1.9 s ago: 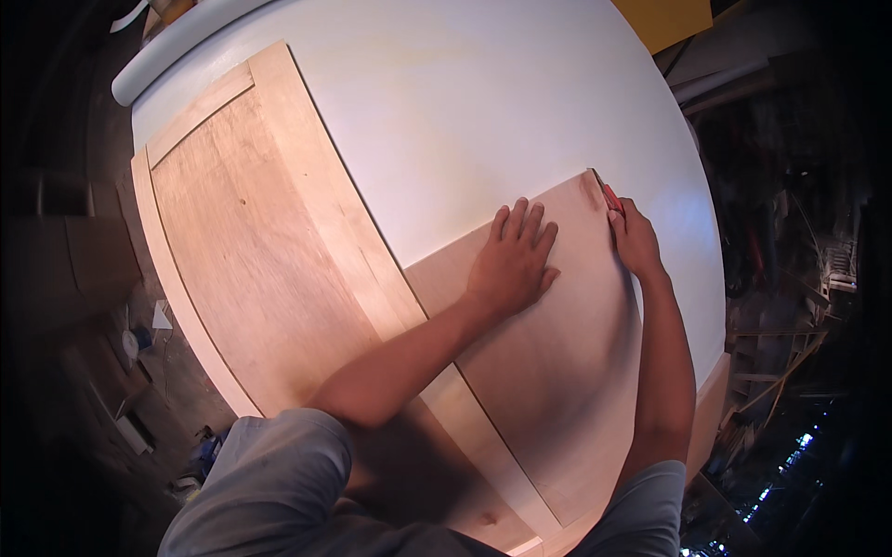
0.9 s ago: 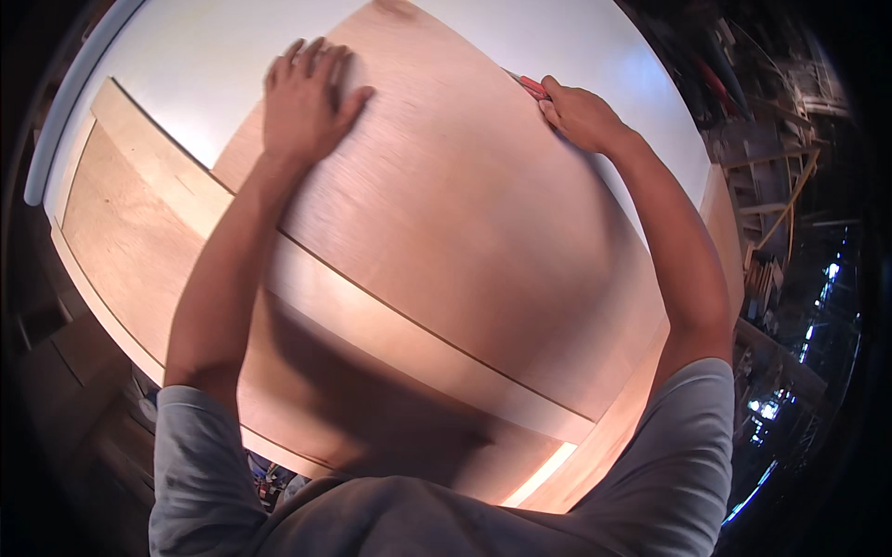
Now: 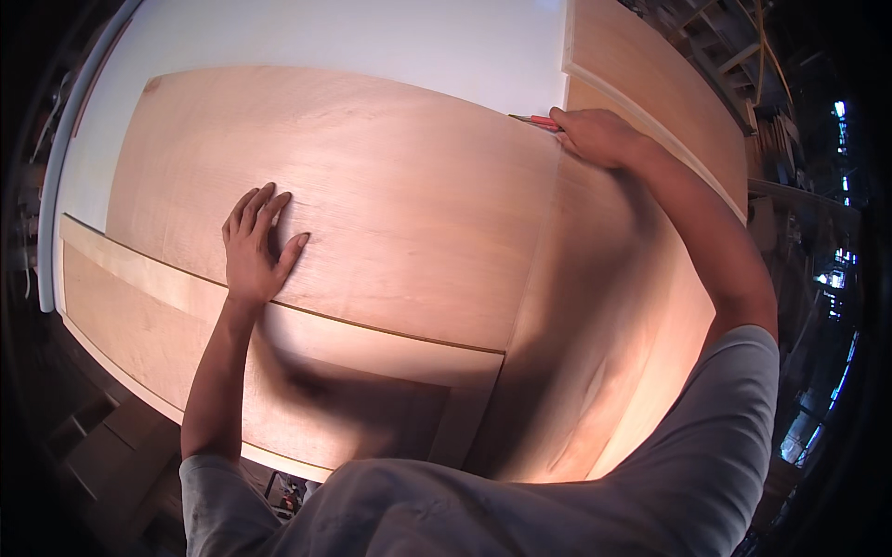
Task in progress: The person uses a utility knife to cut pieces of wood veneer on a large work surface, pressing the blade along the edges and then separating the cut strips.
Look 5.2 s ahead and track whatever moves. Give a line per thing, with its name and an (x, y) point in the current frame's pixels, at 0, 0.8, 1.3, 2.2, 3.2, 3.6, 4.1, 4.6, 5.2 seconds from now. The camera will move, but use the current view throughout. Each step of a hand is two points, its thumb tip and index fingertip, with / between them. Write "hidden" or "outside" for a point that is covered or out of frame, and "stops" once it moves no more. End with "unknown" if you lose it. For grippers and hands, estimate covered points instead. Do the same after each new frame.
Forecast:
red utility knife: (542, 121) (572, 134) (562, 128) (345, 402) (176, 90) (182, 86) (194, 79) (157, 151) (128, 243)
left hand: (305, 236)/(286, 194) (299, 235)/(282, 194) (304, 234)/(284, 194) (220, 349)/(202, 317) (84, 278)/(78, 264) stops
right hand: (564, 137)/(565, 124) (592, 138)/(586, 131) (592, 131)/(590, 128) (339, 418)/(341, 405) (167, 101)/(183, 106) (174, 95)/(190, 93) (184, 100)/(197, 93) (149, 162)/(165, 161) (121, 256)/(132, 257)

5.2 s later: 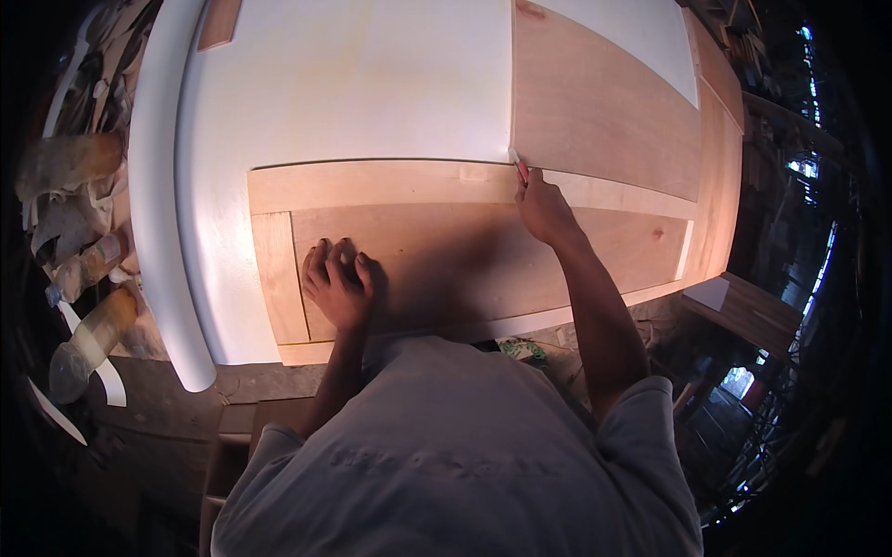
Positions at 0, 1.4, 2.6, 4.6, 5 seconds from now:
red utility knife: (523, 170) (293, 156) (286, 160) (654, 182) (686, 194)
left hand: (358, 255)/(340, 241) (284, 204)/(249, 197) (284, 199)/(248, 191) (559, 323)/(526, 336) (569, 301)/(538, 315)
right hand: (520, 186)/(534, 184) (315, 168)/(314, 149) (313, 165)/(316, 151) (663, 190)/(659, 179) (693, 200)/(687, 187)

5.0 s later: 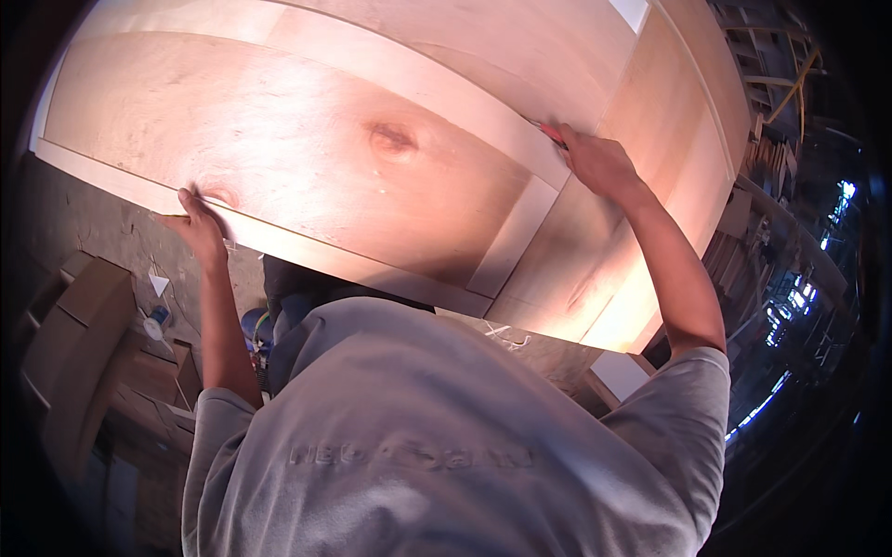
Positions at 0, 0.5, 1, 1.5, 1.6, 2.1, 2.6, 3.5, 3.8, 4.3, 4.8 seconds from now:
red utility knife: (552, 134) (592, 167) (587, 164) (543, 242) (501, 248) (342, 74) (90, 120) hidden hidden hidden hidden
left hand: (184, 188)/(163, 196) (184, 184)/(167, 189) (188, 178)/(176, 181) (179, 180)/(173, 178) (181, 186)/(158, 191) (175, 231)/(157, 220) (87, 278)/(86, 275) unknown
right hand: (565, 148)/(561, 125) (611, 182)/(604, 171) (601, 166)/(595, 165) (528, 252)/(527, 242) (482, 263)/(485, 250) (328, 74)/(335, 79) (87, 128)/(99, 131) unknown

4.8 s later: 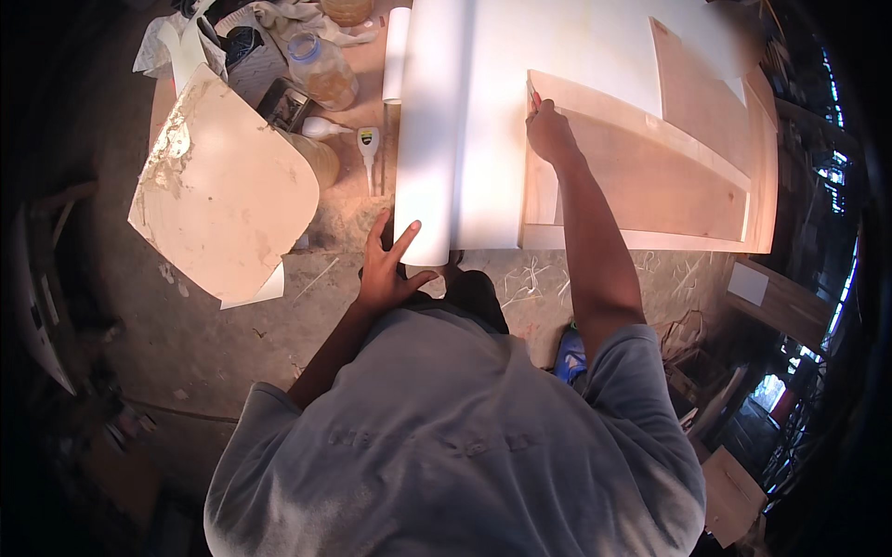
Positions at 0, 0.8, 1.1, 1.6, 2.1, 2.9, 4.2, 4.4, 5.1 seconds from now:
red utility knife: (537, 99) (526, 228) (507, 302) (540, 320) (583, 309) (670, 336) (758, 297) (740, 309) (756, 284)
left hand: (429, 277)/(417, 222) (427, 265)/(411, 217) (424, 257)/(409, 212) (410, 253)/(379, 230) (567, 287)/(587, 268) (689, 280)/(698, 267) (755, 268)/(754, 265) (762, 271)/(763, 266) (771, 256)/(772, 252)
right hand: (528, 112)/(542, 111) (519, 248)/(532, 241) (505, 315)/(515, 310) (533, 325)/(528, 327) (595, 308)/(577, 301) (675, 339)/(672, 332) (762, 299)/(760, 295) (741, 311)/(739, 309) (755, 286)/(754, 284)

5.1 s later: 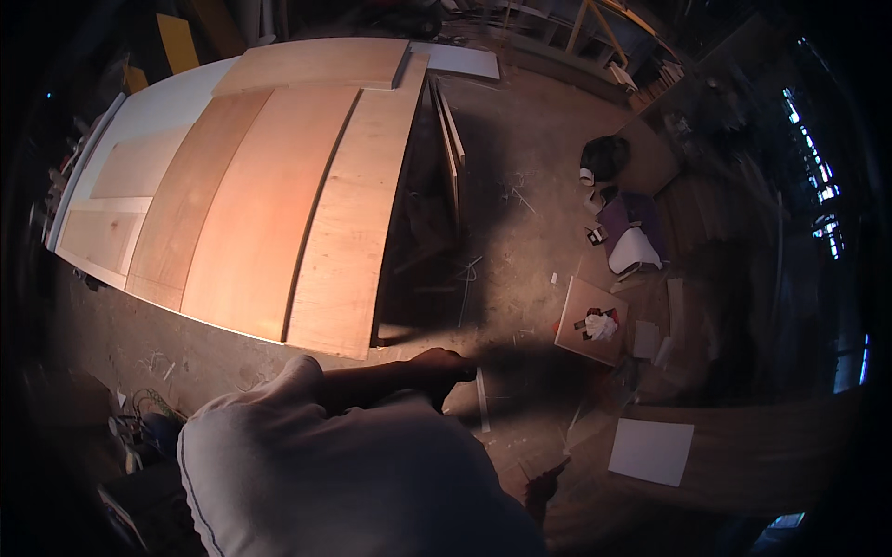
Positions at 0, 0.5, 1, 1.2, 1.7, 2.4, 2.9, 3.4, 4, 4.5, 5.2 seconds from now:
red utility knife: (560, 465) (605, 302) (613, 172) (611, 137) (577, 93) (544, 67) (474, 46) (436, 37) (294, 36) (224, 61) (211, 102)
left hand: (457, 381)/(473, 370) (504, 216)/(508, 205) (461, 123)/(431, 116) (445, 125)/(414, 120) (443, 131)/(427, 130) (431, 119)/(416, 115) (425, 125)/(432, 139) (434, 136)/(427, 135) (379, 58)/(377, 65) (280, 44)/(269, 51) (276, 51)/(265, 62)
right hand: (556, 470)/(549, 466) (612, 302)/(605, 300) (597, 189)/(590, 190) (610, 130)/(601, 128) (576, 95)/(577, 103) (544, 67)/(546, 75) (473, 44)/(474, 52) (434, 36)/(439, 40) (295, 35)/(299, 39) (229, 56)/(229, 63) (218, 93)/(216, 97)

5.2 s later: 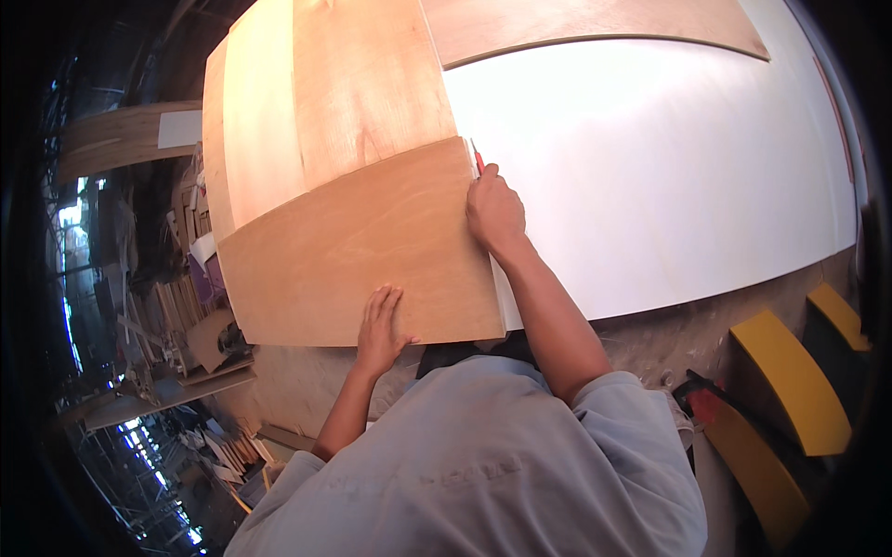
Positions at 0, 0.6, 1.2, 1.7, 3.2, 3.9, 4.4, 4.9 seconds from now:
red utility knife: (478, 159) (479, 156) (486, 172) (519, 284) (276, 386) (201, 320) (238, 276) (238, 238)
left hand: (414, 339)/(398, 290) (416, 339)/(400, 289) (418, 333)/(402, 286) (424, 323)/(408, 279) (342, 428)/(345, 425) (282, 396)/(288, 394) (238, 354)/(242, 354) (211, 271)/(214, 269)
right hand: (479, 187)/(490, 184) (478, 181)/(490, 181) (488, 196)/(500, 189) (517, 304)/(534, 297) (277, 391)/(293, 393) (203, 325)/(205, 324) (234, 280)/(243, 279) (231, 234)/(245, 242)

